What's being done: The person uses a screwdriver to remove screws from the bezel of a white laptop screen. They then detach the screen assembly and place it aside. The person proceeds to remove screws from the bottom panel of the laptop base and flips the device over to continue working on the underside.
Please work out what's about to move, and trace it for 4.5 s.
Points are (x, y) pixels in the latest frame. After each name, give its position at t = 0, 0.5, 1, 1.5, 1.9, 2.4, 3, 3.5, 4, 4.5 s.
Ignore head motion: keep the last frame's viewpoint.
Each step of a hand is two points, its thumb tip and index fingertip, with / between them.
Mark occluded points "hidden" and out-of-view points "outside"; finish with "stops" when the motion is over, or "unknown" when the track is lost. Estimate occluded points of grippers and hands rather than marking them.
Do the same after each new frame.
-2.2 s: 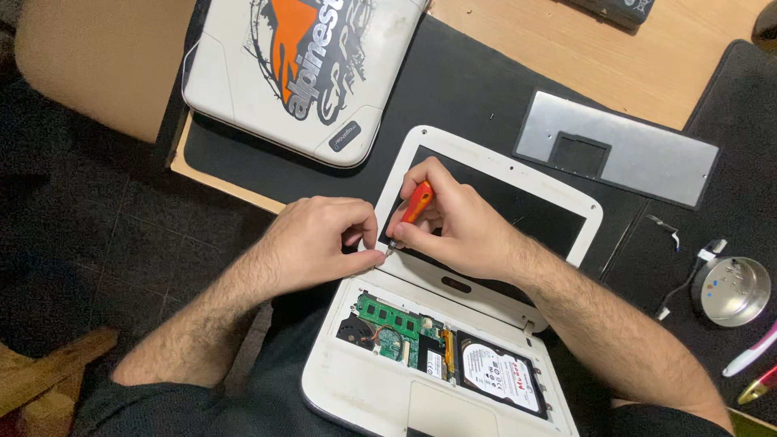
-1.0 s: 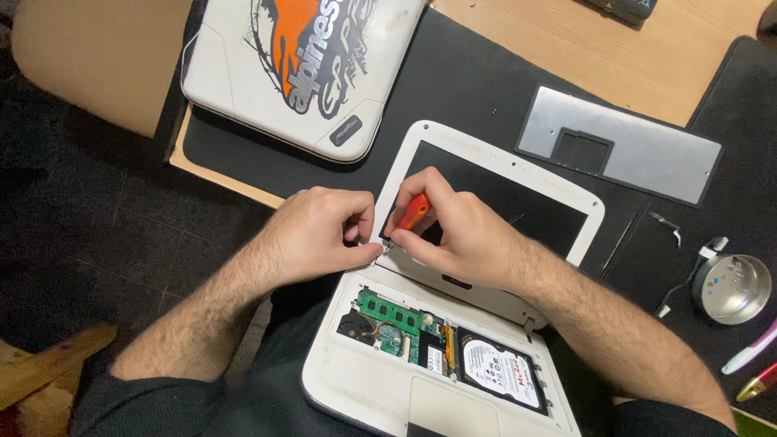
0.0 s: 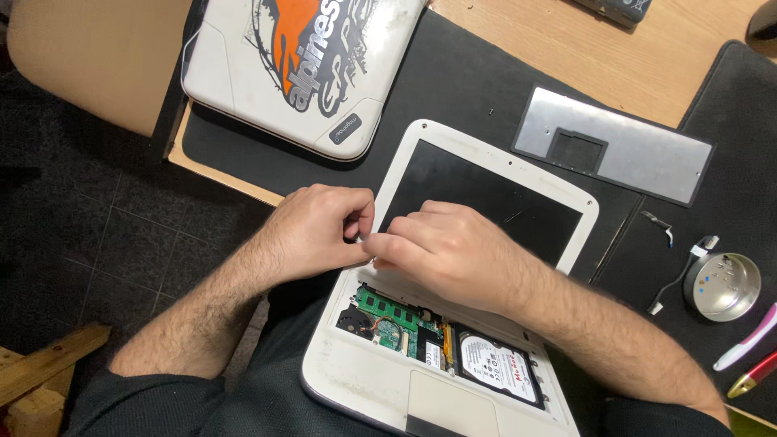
orange and red screwdriver: (380, 266) (382, 272) (382, 274) (383, 275) (384, 276) hidden hidden (390, 279) (384, 282) (426, 224)
left hand: (375, 246)/(357, 234) (367, 246)/(359, 235) (387, 259)/(379, 258) (372, 263)/(398, 227) (394, 275)/(422, 201) (379, 278)/(431, 200) (384, 280)/(432, 216) (379, 278)/(427, 209) (384, 277)/(427, 237) (387, 276)/(411, 192)
right hand: (378, 258)/(373, 248) (379, 280)/(352, 256) (374, 271)/(356, 266) (368, 277)/(377, 269) (364, 290)/(394, 275) (371, 289)/(369, 293) (367, 291)/(391, 274) (370, 297)/(401, 276) (383, 283)/(366, 277) (375, 287)/(401, 276)

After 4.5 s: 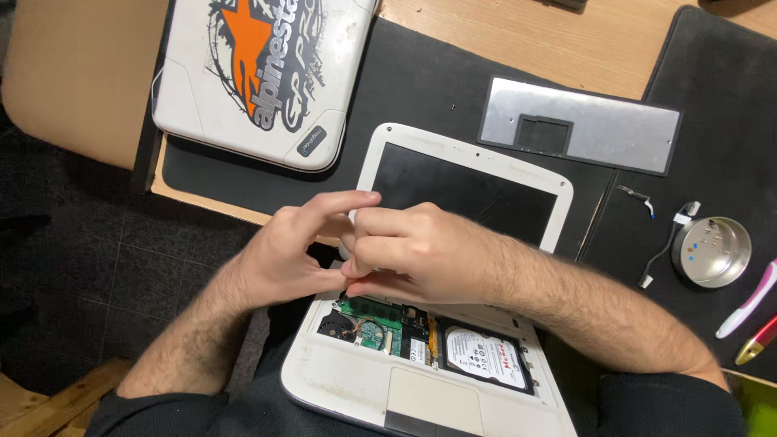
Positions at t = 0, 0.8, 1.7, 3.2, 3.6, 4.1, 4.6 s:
orange and red screwdriver: (384, 223) (437, 128) (499, 62) (441, 99) (440, 98) (422, 110) hidden
open white laptop: (427, 303) (437, 290) stops
left hand: (365, 279)/(375, 195) (353, 222)/(358, 180) (391, 173)/(392, 154) (422, 195)/(390, 135) stops
right hand: (347, 290)/(371, 277) (431, 132)/(421, 124) (478, 62)/(502, 47) (421, 107)/(444, 73) (420, 107)/(442, 75) (410, 125)/(417, 95) (377, 102)/(424, 106)

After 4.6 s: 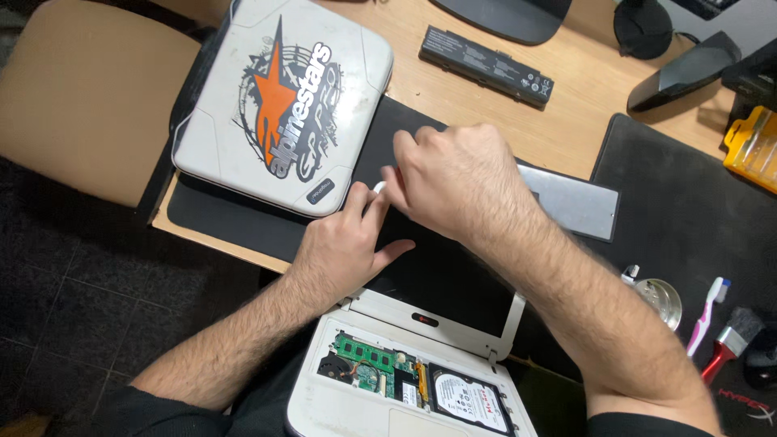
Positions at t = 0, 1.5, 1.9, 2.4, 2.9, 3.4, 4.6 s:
left hand: (411, 248)/(385, 191) (399, 241)/(383, 195) stops

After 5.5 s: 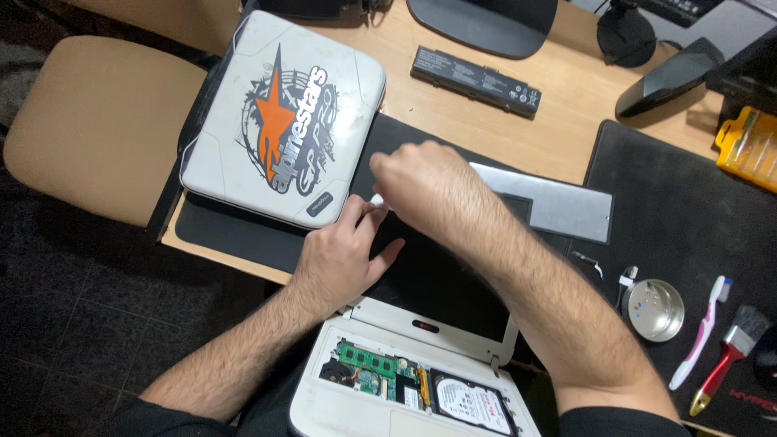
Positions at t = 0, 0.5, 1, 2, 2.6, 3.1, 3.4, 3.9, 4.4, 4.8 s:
orange and red screwdriver: hidden (481, 182) (553, 181) (583, 329) (544, 375) (580, 355) (589, 294) (568, 280) (583, 280) (580, 326)
open white laptop: (422, 339) (422, 338) (424, 338) (426, 342) (421, 344) (455, 304) (478, 246) (482, 239) (491, 233) (491, 233)
silver cover plate with cutout: (543, 203) (543, 203) (551, 201) (435, 327) (426, 321) (461, 284) (497, 227) (498, 225) (502, 244) (484, 285)
left hand: (399, 245)/(383, 212) (397, 245)/(385, 213) (396, 241)/(389, 232) (336, 294)/(360, 302) (322, 315)/(330, 307) (345, 278)/(345, 274) (369, 227)/(384, 205) (377, 215)/(373, 199) (376, 226)/(374, 214) (349, 250)/(383, 243)
right hand: (388, 182)/(388, 179) (503, 197)/(496, 191) (550, 235)/(558, 187) (537, 335)/(573, 346) (499, 385)/(527, 383) (526, 360)/(566, 362) (538, 295)/(575, 298) (521, 295)/(558, 285) (556, 280)/(570, 274) (526, 321)/(565, 327)

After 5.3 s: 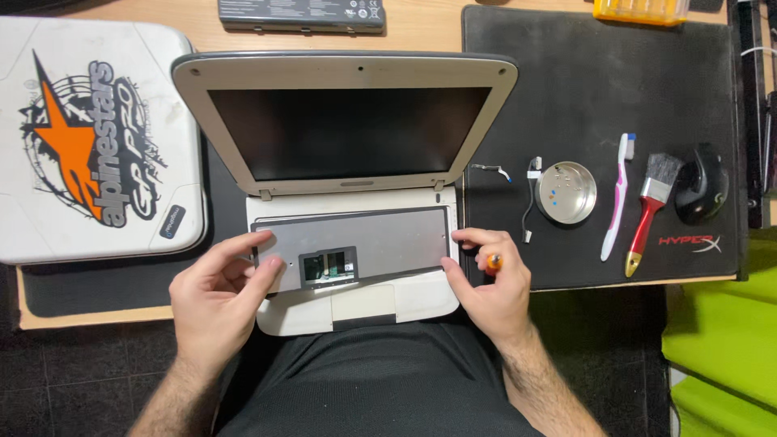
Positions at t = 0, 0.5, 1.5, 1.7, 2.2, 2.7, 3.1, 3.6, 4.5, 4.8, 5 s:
orange and red screwdriver: (493, 262) (473, 278) (500, 267) (499, 270) (575, 257) (583, 253) (514, 285) (546, 251) (543, 243) (538, 243) (549, 248)
silver cover plate with cutout: (352, 249) (351, 246) (354, 245) (350, 244) (334, 238) stops
round metal screw tin: (566, 193) (566, 193) (566, 193) (566, 193) (566, 193) (563, 201) (494, 227) (485, 232) stops
left hand: (277, 260)/(267, 236) (276, 255)/(270, 227) (421, 318)/(421, 249) (420, 327)/(424, 252) (425, 324)/(422, 246) stops
right hand: (447, 258)/(484, 271) (446, 260)/(462, 275) (451, 266)/(481, 262) (450, 275)/(485, 276) (547, 235)/(562, 251) (549, 226)/(564, 237) (482, 258)/(508, 285) (534, 251)/(559, 233) (544, 242)/(511, 221) (532, 247)/(498, 224) (549, 246)/(517, 226)

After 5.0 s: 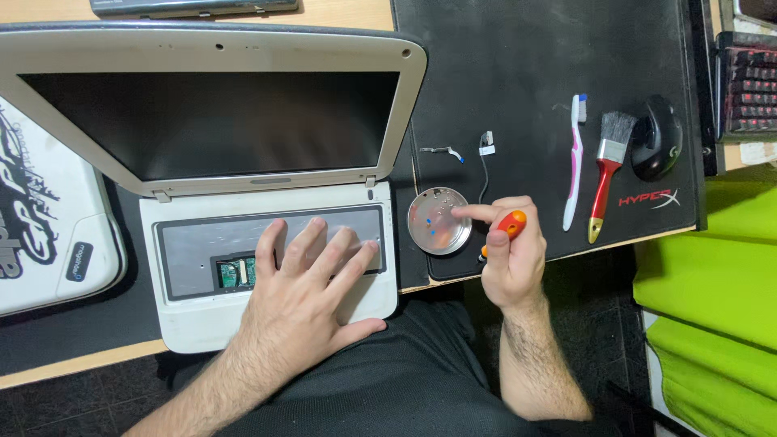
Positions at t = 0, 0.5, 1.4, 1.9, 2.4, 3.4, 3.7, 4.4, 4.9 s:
orange and red screwdriver: (505, 231) (522, 232) (512, 218) (445, 255) (455, 210) (433, 233) (435, 233) (434, 239) (433, 240)
round metal screw tin: (439, 221) (439, 221) (439, 221) (439, 221) (434, 175) stops
left hand: (387, 327)/(368, 247) (386, 325)/(368, 248) (387, 328)/(367, 248) (377, 301)/(362, 246) (377, 297)/(362, 246) stops
right hand: (503, 232)/(472, 210) (520, 230)/(518, 221) (507, 214)/(527, 206) (435, 256)/(459, 245) (443, 206)/(471, 198) (416, 229)/(446, 221) (418, 230)/(447, 222) (418, 238)/(452, 230) (417, 239)/(455, 234)

